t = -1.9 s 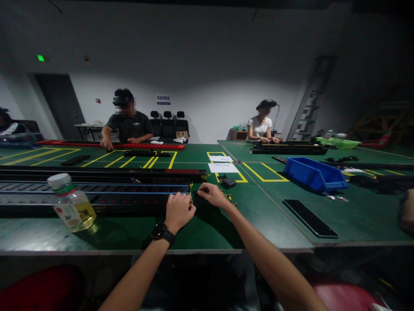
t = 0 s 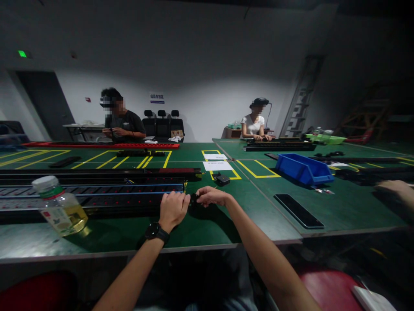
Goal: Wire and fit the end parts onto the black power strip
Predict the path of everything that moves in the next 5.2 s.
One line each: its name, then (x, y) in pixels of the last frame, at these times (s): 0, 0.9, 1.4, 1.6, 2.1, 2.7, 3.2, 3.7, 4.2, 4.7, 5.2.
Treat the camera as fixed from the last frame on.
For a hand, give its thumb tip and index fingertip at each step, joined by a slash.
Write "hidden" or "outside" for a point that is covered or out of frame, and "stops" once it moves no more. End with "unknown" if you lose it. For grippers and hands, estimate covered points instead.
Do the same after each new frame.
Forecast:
right hand: (197, 203)/(198, 199) (189, 203)/(191, 201) stops

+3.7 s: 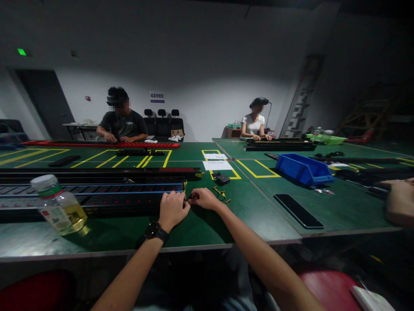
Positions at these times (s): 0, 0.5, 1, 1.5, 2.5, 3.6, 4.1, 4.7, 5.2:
short yellow-green wire: (220, 194) (220, 194) (220, 194) (220, 194) (220, 194) (209, 192) (208, 194) stops
right hand: (189, 202)/(191, 200) (189, 202)/(191, 200) (189, 202)/(191, 200) (189, 202)/(191, 200) (191, 201)/(191, 199) (210, 185)/(208, 182) (210, 188)/(209, 187) (216, 189)/(214, 189) (213, 187)/(211, 188)

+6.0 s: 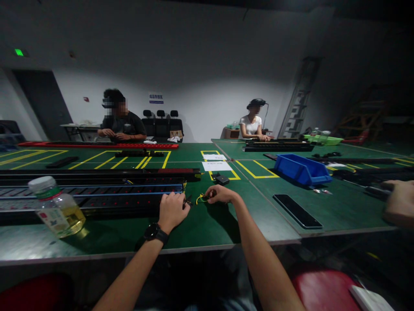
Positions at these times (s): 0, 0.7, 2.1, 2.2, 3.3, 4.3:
short yellow-green wire: (199, 199) (200, 191) (188, 183) (187, 182) (189, 191) (199, 192)
left hand: (186, 202)/(184, 203) (186, 202)/(184, 203) (187, 199)/(187, 197) (188, 199)/(188, 195) (182, 194)/(183, 196) (178, 185)/(177, 190)
right hand: (208, 202)/(205, 198) (211, 194)/(209, 194) (192, 189)/(188, 190) (192, 190)/(187, 190) (193, 190)/(188, 187) (197, 182)/(197, 183)

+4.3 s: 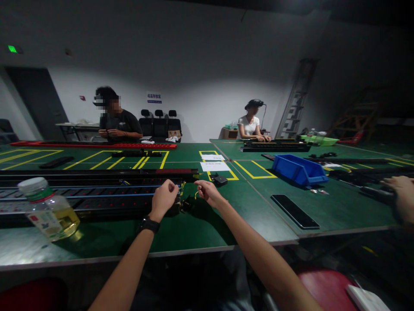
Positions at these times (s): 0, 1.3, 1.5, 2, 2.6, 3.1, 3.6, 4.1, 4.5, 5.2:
black plastic end cap: (220, 181) (220, 181) (220, 181) (220, 181) (220, 181) (220, 181) (220, 181) (219, 181) (219, 180) (192, 185)
right hand: (195, 183)/(195, 184) (193, 185)/(194, 187) (193, 185)/(194, 187) (194, 188)/(194, 189) (206, 179)/(209, 183) (202, 188)/(201, 188) (211, 189)/(216, 179) (211, 188)/(216, 184) (218, 180)/(221, 175) (198, 185)/(196, 184)

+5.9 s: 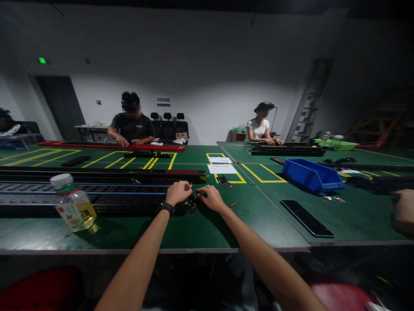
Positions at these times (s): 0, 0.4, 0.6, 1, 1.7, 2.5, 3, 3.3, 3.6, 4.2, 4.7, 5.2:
left hand: (191, 191)/(190, 191) (190, 190)/(190, 191) (190, 190)/(190, 191) (190, 190)/(190, 191) (189, 185)/(189, 190) (189, 186)/(189, 191) (187, 187)/(188, 193) (186, 187)/(189, 187) (187, 187)/(191, 185) (196, 159)/(199, 160) (189, 175)/(191, 178) (194, 172)/(197, 175)

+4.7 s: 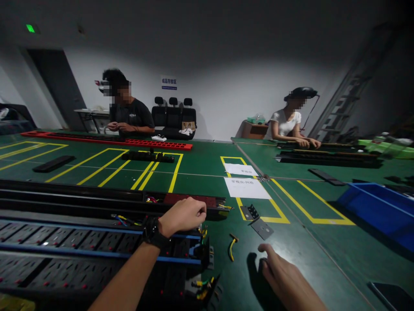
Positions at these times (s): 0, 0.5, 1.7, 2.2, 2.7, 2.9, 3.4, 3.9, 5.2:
left hand: (204, 213)/(205, 218) (213, 212)/(216, 214) (208, 221)/(210, 222) (201, 217)/(200, 222) (198, 223)/(199, 226) (198, 223)/(199, 226) (199, 225)/(199, 227) (200, 224)/(200, 226) (204, 224)/(206, 224)
right hand: (263, 263)/(257, 256) (217, 228)/(212, 221) (217, 229)/(213, 211) (219, 221)/(213, 212) (215, 230)/(210, 227) (215, 232)/(208, 229) (215, 231)/(208, 228) (214, 232)/(209, 229) (215, 235)/(206, 228)

